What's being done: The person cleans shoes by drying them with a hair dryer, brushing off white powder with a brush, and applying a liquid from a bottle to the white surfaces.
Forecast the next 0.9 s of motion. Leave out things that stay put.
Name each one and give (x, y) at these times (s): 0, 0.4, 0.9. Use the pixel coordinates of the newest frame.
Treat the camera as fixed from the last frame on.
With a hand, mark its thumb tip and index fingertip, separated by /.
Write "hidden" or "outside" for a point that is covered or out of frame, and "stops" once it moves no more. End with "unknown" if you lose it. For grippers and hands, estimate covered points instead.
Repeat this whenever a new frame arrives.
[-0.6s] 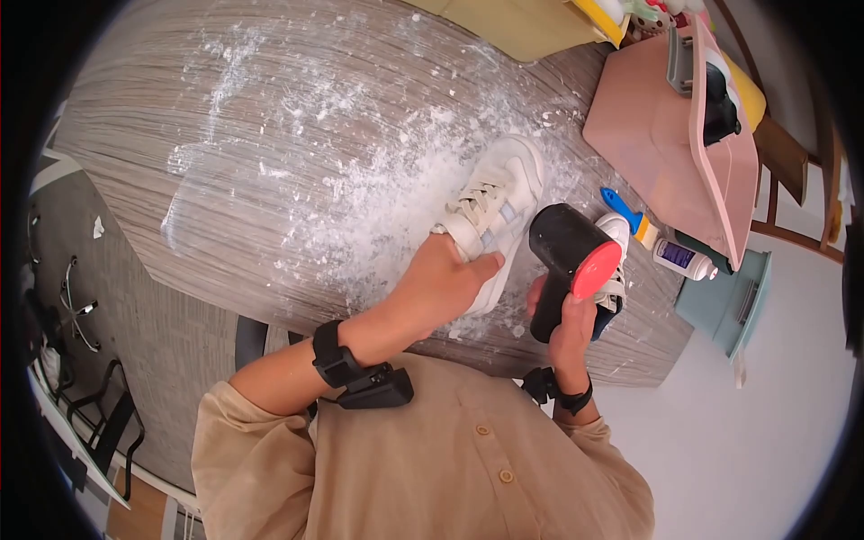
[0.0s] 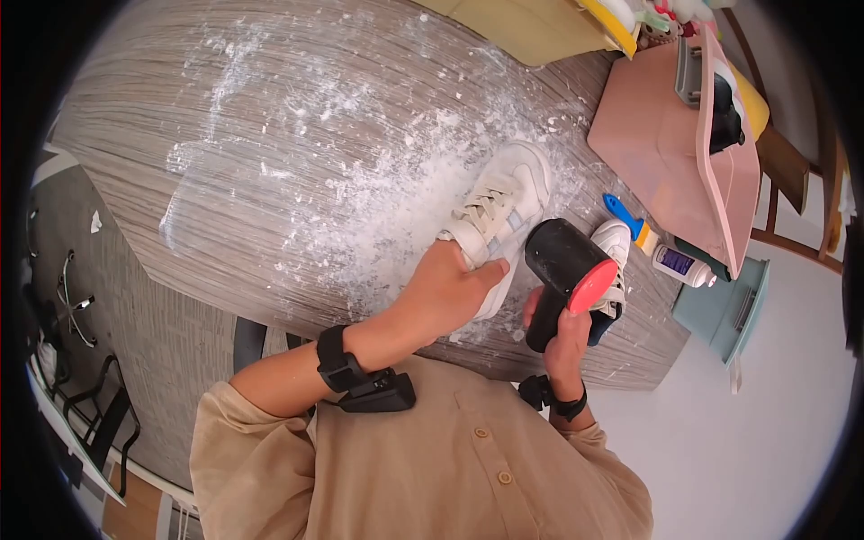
black and red hair dryer: (567, 269) (575, 258) (590, 234)
right hand: (573, 303)/(540, 279) (583, 295)/(546, 277) (603, 269)/(567, 256)

